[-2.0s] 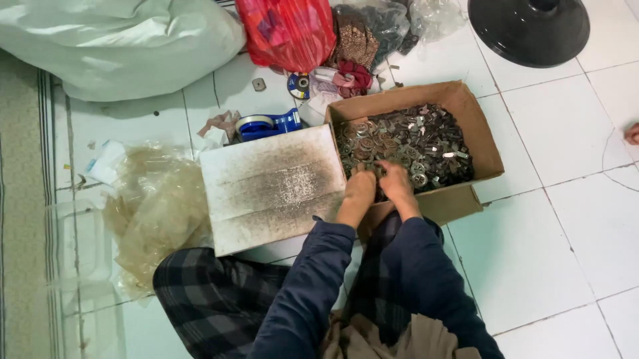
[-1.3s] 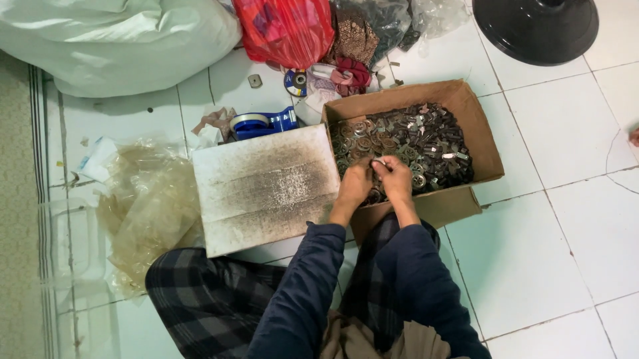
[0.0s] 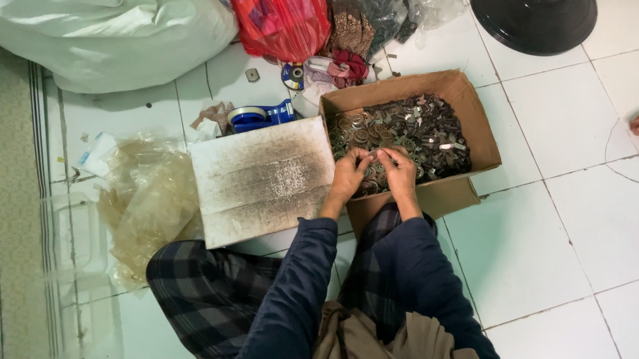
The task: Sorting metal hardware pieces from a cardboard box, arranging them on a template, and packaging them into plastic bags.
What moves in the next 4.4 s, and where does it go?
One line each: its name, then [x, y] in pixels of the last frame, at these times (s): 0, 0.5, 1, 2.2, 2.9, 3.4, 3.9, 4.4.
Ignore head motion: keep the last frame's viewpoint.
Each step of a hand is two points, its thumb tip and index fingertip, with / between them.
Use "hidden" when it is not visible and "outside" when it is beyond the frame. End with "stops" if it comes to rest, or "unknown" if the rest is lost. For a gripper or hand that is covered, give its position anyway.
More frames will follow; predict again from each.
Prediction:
silver round metal disc: [372, 154] [368, 153] [368, 150] [370, 157] [284, 148] [269, 148] stops
left hand: [373, 159]/[370, 160] [371, 158]/[369, 155] [365, 155]/[367, 145] [365, 162]/[368, 149] [280, 153]/[279, 144] [264, 151]/[263, 141] [262, 147]/[261, 143] [258, 146]/[259, 141]
right hand: [380, 151]/[379, 149] [376, 155]/[378, 154] [372, 158]/[377, 152] [374, 156]/[377, 152] [289, 147]/[298, 145] [272, 145]/[284, 146] stops

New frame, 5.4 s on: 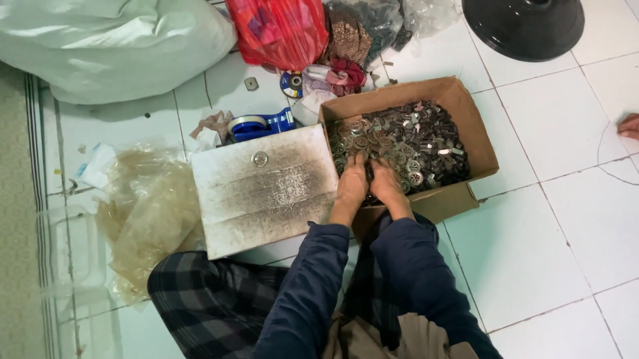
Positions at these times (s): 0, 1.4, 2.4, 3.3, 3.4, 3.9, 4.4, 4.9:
silver round metal disc: hidden [363, 155] [360, 162] [358, 160] [357, 160] [357, 161] [361, 164] [327, 156]
left hand: [360, 172]/[362, 152] [356, 157]/[355, 155] [360, 160]/[354, 158] [349, 158]/[353, 160] [352, 158]/[355, 160] [362, 165]/[355, 162] [356, 154]/[357, 163] [321, 150]/[320, 152]
right hand: [376, 180]/[370, 160] [373, 155]/[385, 145] [365, 161]/[372, 159] [354, 163]/[364, 153] [357, 161]/[366, 156] [363, 156]/[367, 158] [365, 155]/[370, 157] [329, 148]/[335, 149]

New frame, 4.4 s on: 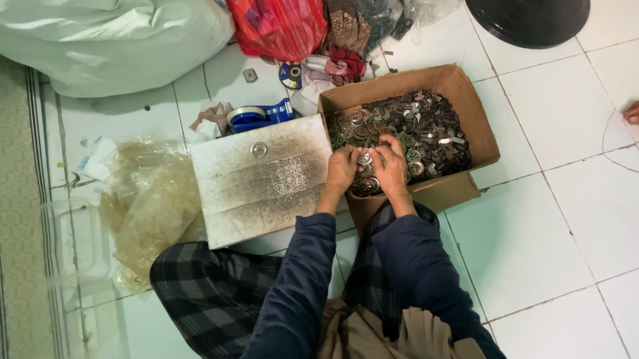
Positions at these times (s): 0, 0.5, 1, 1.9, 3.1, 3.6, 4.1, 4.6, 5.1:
silver round metal disc: [364, 159] [329, 150] [285, 149] [278, 141] stops
left hand: [360, 149]/[361, 158] [325, 144]/[324, 147] [282, 148]/[276, 146] [278, 149]/[276, 144] [355, 169]/[356, 170] [351, 163]/[355, 165] [353, 156]/[357, 152] [349, 167]/[351, 158] [355, 164]/[353, 159]
right hand: [369, 150]/[374, 152] [333, 143]/[339, 144] [290, 150]/[296, 147] [285, 141]/[291, 137] [369, 170]/[362, 151] [367, 155]/[361, 151] [364, 155]/[364, 146] [370, 164]/[367, 144] [373, 164]/[384, 145]

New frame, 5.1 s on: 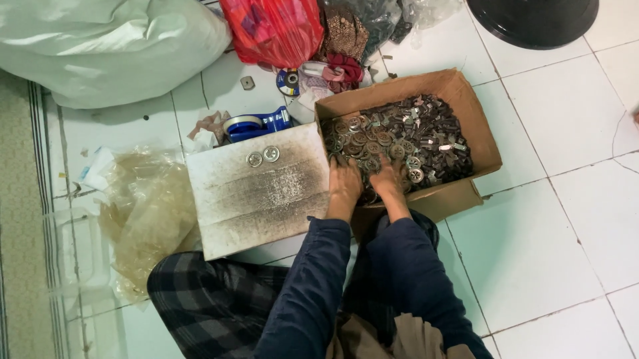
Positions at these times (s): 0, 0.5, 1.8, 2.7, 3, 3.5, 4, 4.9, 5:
silver round metal disc: hidden hidden hidden [362, 154] [342, 154] [288, 148] stops
left hand: [354, 171]/[352, 165] [354, 173]/[353, 165] [364, 165]/[359, 161] [366, 159]/[359, 158] [348, 154]/[344, 151] [290, 163]/[283, 154] [296, 166]/[290, 154] [299, 162]/[301, 157] [319, 158]/[321, 150]
right hand: [372, 171]/[383, 151] [369, 173]/[365, 159] [375, 158]/[379, 144] [369, 161]/[361, 147] [356, 154]/[351, 146] [302, 147]/[299, 139] [301, 148]/[298, 136] [330, 154]/[321, 147] [354, 151]/[347, 144]

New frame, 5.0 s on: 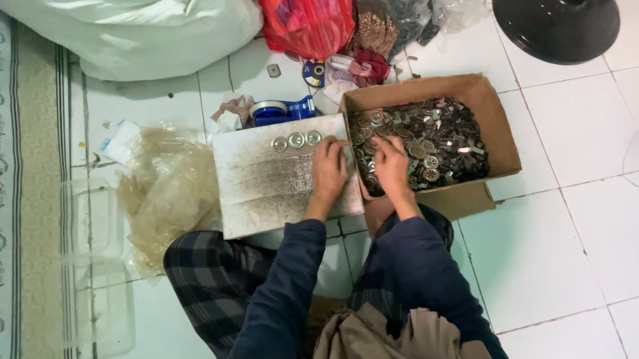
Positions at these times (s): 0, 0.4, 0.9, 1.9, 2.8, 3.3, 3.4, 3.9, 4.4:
copper-toned round metal disc: hidden hidden hidden [390, 154] [386, 155] [388, 156] [388, 154] [350, 143] [337, 132]
left hand: [343, 151]/[347, 144] [379, 175]/[378, 177] [383, 170]/[388, 156] [390, 157]/[383, 158] [380, 151]/[378, 155] [387, 157]/[381, 157] [386, 156]/[380, 157] [344, 144]/[340, 147] [338, 154]/[336, 142]
right hand: [378, 148]/[372, 140] [390, 172]/[387, 162] [396, 165]/[393, 159] [396, 156]/[396, 152] [389, 161]/[389, 155] [393, 156]/[397, 152] [393, 155]/[398, 151] [354, 139]/[360, 136] [340, 132]/[345, 130]

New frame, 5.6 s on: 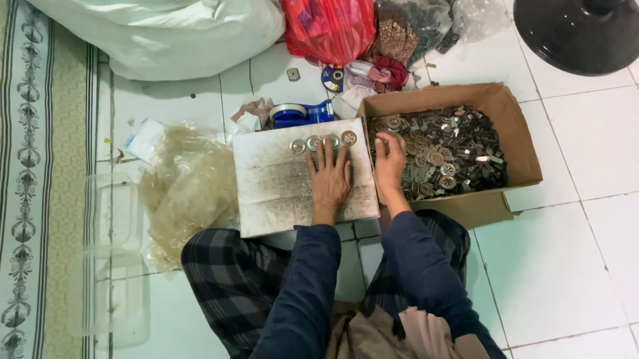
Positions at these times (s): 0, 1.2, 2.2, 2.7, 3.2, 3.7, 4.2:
round patterned metal disc: hidden hidden hidden [404, 155] [405, 156] [405, 156] [370, 154]
left hand: [350, 163]/[346, 146] [390, 174]/[396, 162] [386, 174]/[387, 170] [401, 159]/[402, 151] [404, 163]/[405, 155] [398, 161]/[404, 154] [364, 157]/[369, 147]
right hand: [379, 139]/[379, 134] [406, 175]/[403, 162] [405, 170]/[404, 162] [402, 160]/[407, 154] [407, 157]/[408, 159] [406, 157]/[408, 157] [376, 156]/[379, 152]

